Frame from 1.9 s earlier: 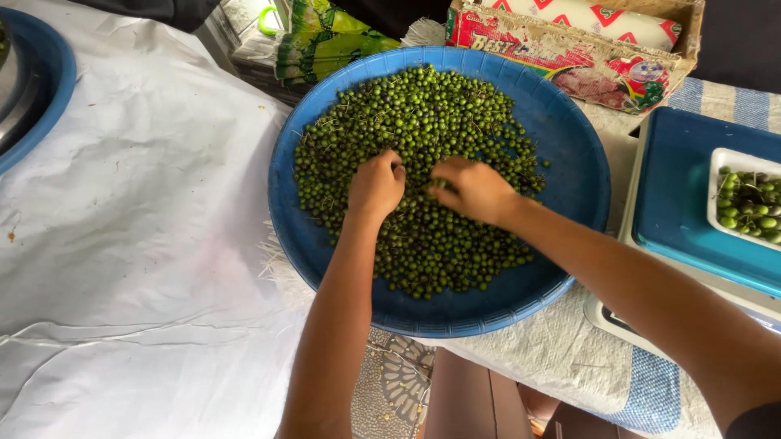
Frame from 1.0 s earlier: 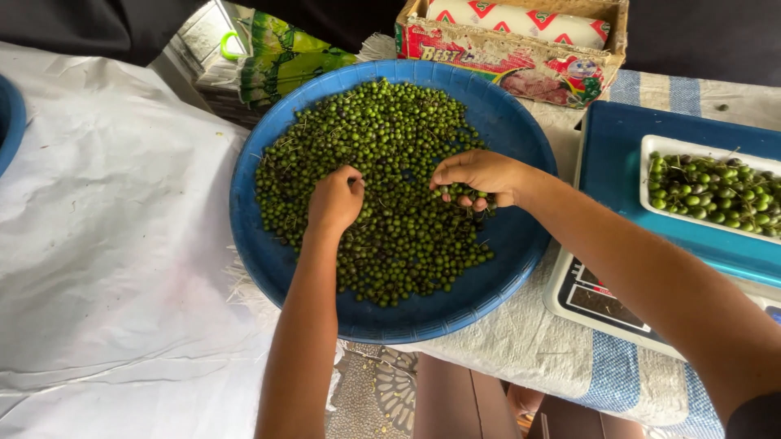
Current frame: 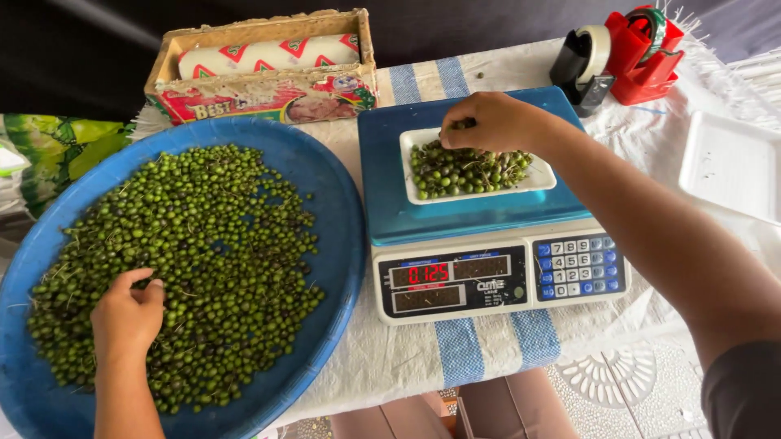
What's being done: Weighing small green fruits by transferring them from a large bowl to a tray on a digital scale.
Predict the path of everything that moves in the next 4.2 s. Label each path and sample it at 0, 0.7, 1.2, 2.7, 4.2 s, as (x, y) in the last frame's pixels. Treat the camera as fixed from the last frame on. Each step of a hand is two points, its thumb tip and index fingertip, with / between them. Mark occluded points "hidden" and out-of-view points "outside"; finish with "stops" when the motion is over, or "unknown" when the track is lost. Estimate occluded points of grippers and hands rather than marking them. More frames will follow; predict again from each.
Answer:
left hand: (160, 284)/(152, 275) (162, 285)/(151, 274) (162, 285)/(152, 274) (117, 269)/(105, 258) (122, 274)/(112, 261)
right hand: (444, 141)/(444, 150) (500, 148)/(488, 144) (504, 137)/(495, 135) (468, 161)/(471, 163) (477, 135)/(464, 133)

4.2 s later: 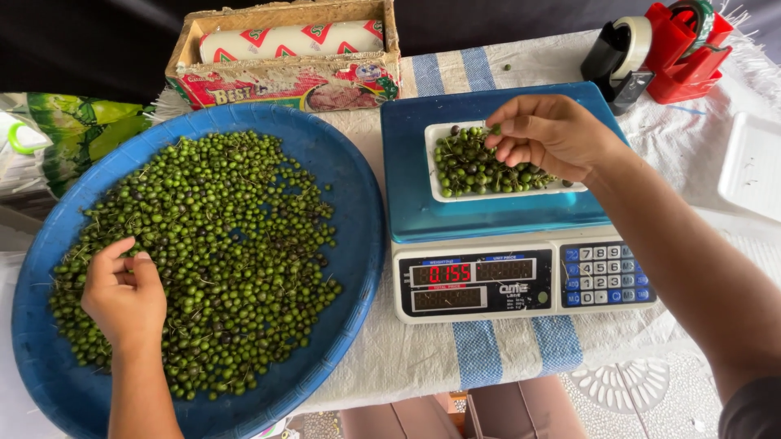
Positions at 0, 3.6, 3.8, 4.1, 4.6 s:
left hand: (140, 254)/(130, 241) (230, 255)/(220, 232) (261, 266)/(258, 235) (317, 307)/(303, 246) (326, 289)/(309, 240)

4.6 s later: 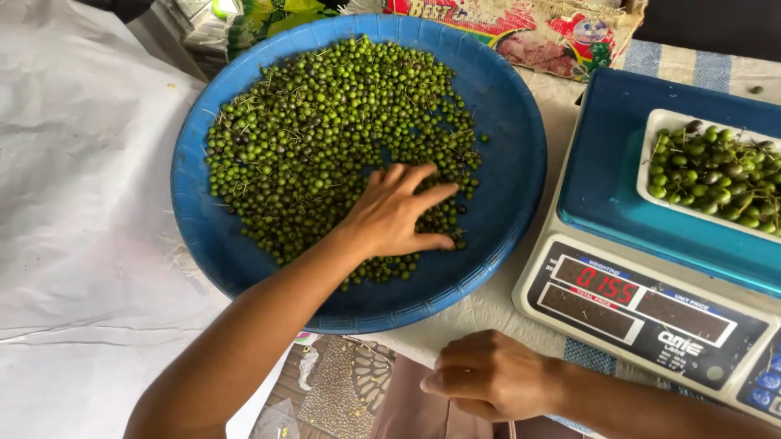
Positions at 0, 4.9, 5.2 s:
left hand: (450, 241)/(452, 186) (751, 142)/outside (601, 165)/(560, 172)
right hand: (441, 389)/(428, 386) (435, 366)/(438, 361) (442, 370)/(441, 367)

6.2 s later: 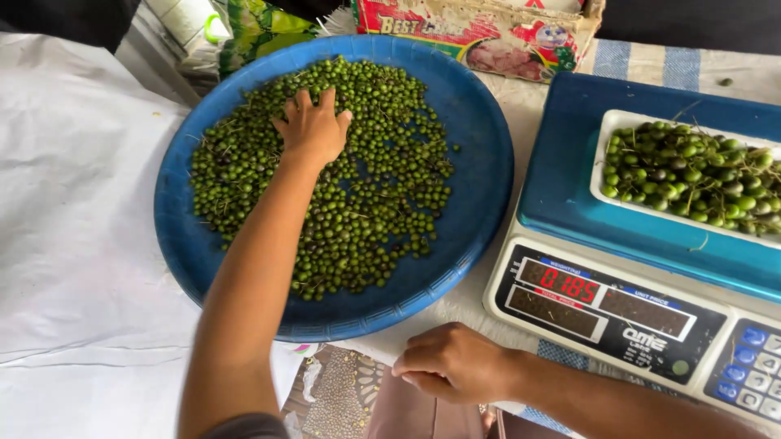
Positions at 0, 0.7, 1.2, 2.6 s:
left hand: (346, 109)/(330, 91) (372, 159)/(373, 139) (359, 163)/(312, 149) (423, 98)/(423, 113)

